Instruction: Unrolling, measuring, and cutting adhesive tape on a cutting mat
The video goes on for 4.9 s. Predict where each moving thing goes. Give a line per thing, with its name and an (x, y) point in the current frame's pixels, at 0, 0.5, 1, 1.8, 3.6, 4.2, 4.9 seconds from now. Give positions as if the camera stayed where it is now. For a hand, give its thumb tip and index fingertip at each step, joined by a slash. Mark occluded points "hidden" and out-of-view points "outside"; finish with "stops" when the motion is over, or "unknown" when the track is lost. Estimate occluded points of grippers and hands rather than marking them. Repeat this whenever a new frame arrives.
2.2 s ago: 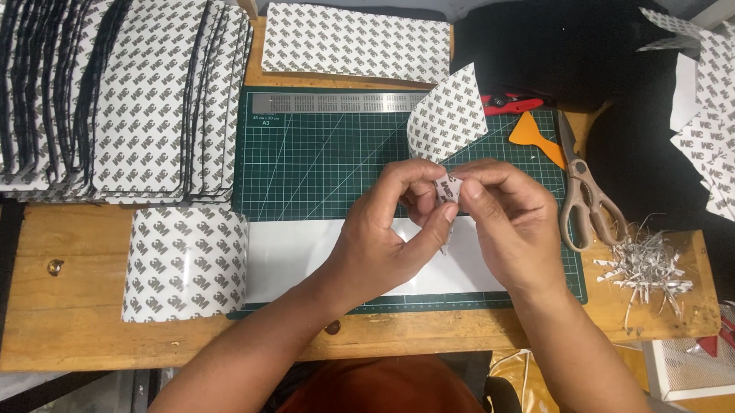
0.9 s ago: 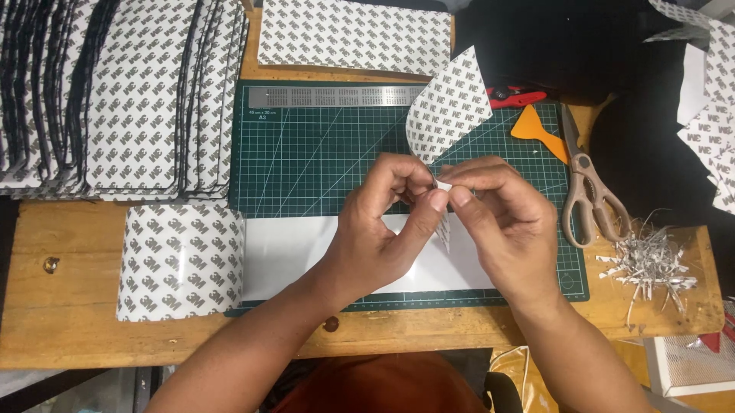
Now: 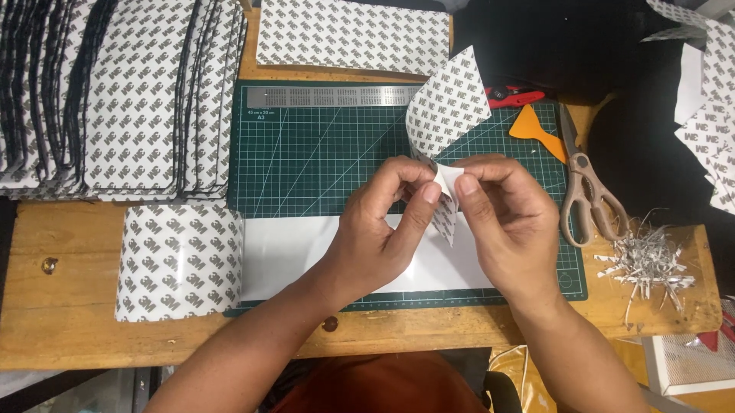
3M-printed adhesive sheet: (444, 124) (456, 120) (455, 125) (441, 146) (356, 144) (366, 160) (491, 116)
white backing liner: (449, 179) (472, 169) (471, 165) (495, 152) (571, 22) (600, 55) (600, 55)
left hand: (433, 192)/(432, 193) (424, 184)/(428, 184) (415, 176)/(419, 175) (394, 162)/(397, 169) (256, 209)/(259, 214) (312, 234)/(319, 236) (309, 156)/(303, 127)
right hand: (462, 183)/(460, 179) (498, 159)/(498, 157) (494, 169)/(492, 142) (530, 139)/(572, 91) outside/(661, 21) (404, 257)/(423, 256) (672, 83)/(668, 92)

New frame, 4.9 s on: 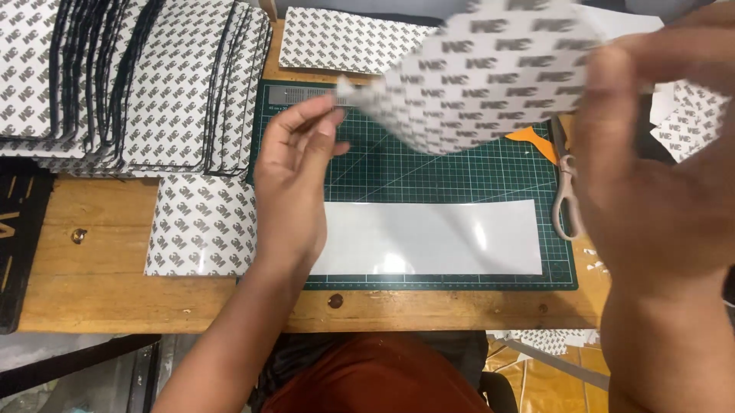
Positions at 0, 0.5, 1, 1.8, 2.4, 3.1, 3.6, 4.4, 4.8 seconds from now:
3M-printed adhesive sheet: (482, 86) (526, 102) (513, 135) (440, 221) (433, 232) (434, 235) stops
left hand: (328, 128)/(324, 105) (355, 141)/(357, 130) (344, 157)/(340, 153) (328, 216)/(324, 206) (333, 236)/(323, 221) (343, 238)/(334, 225) (346, 241)/(339, 227) stops

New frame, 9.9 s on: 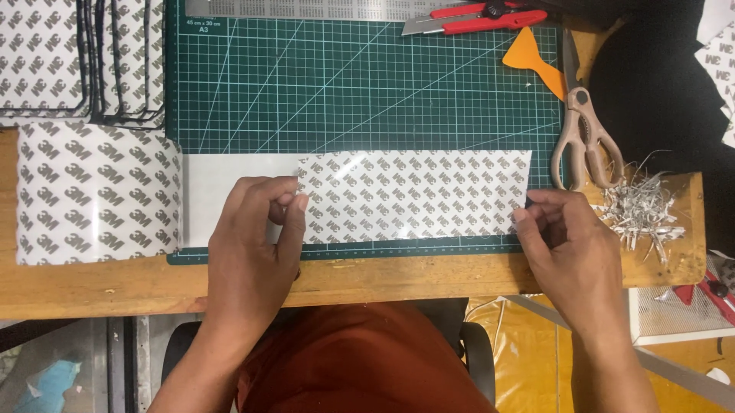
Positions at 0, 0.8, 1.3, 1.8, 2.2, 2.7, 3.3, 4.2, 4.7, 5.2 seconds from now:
left hand: (299, 203)/(297, 186) (301, 202)/(301, 181) (302, 201)/(301, 182) (303, 200)/(301, 182) (303, 198)/(302, 182) (304, 197)/(301, 181) (303, 197)/(303, 183) (302, 195)/(303, 187) (302, 196)/(301, 182) (268, 214)/(322, 174)
right hand: (519, 218)/(535, 196) (518, 218)/(536, 196) (519, 216)/(535, 196) (519, 215)/(534, 194) (518, 216)/(533, 195) (518, 218)/(537, 195) (519, 219)/(538, 192) (523, 221)/(507, 187) (521, 221)/(515, 186) (516, 219)/(515, 186)

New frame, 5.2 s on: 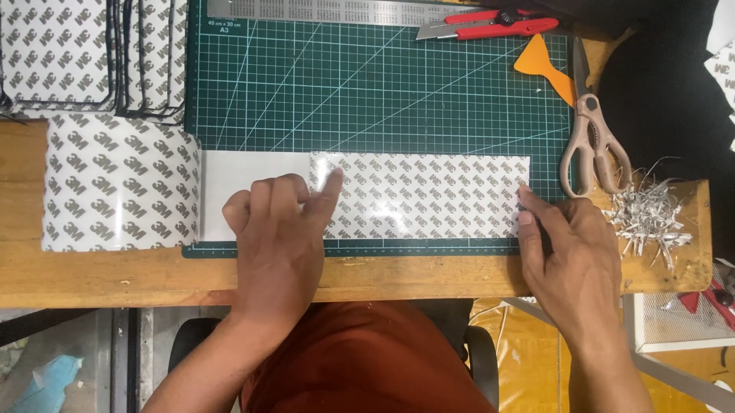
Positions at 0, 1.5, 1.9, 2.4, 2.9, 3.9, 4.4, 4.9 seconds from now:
left hand: (281, 211)/(336, 173) (364, 225)/(357, 174) (357, 230)/(351, 173) (362, 224)/(356, 171) (359, 231)/(358, 171) (320, 215)/(338, 180) (331, 223)/(322, 183) (323, 233)/(301, 207)
right hand: (524, 222)/(525, 190) (506, 204)/(513, 171) (514, 204)/(518, 170) (409, 216)/(413, 174) (506, 209)/(508, 172) (527, 210)/(504, 185) (525, 210)/(503, 185) (521, 213)/(506, 184)

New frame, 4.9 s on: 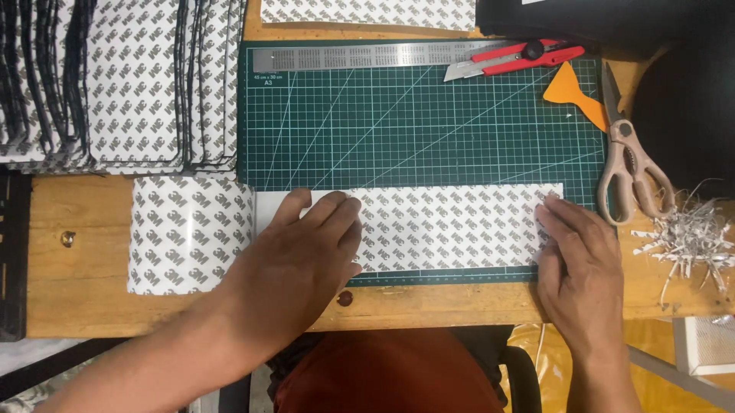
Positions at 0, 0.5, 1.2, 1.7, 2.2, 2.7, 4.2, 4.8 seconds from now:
3M-printed adhesive sheet: (456, 227) (456, 228) (451, 224) (448, 219) (444, 219) (441, 218) (431, 221) (425, 220)
beige-handled scissors: (625, 147) (625, 147) (625, 147) (625, 147) (618, 143) (619, 153) (410, 362) (339, 341)
3M tape roll with unrolled white strip: (247, 224) (300, 248) (284, 238) stops
left hand: (363, 267)/(342, 242) (345, 197)/(310, 207) (354, 190)/(338, 179) (360, 189)/(323, 196) (355, 181)/(343, 199) (355, 185)/(346, 197) (353, 184)/(349, 201) (355, 183)/(336, 191)
right hand: (555, 239)/(539, 211) (556, 241)/(540, 213) (554, 236)/(541, 210) (599, 219)/(613, 192) (618, 204)/(638, 165) (626, 204)/(648, 156) outside/(396, 356) (340, 408)/(329, 322)

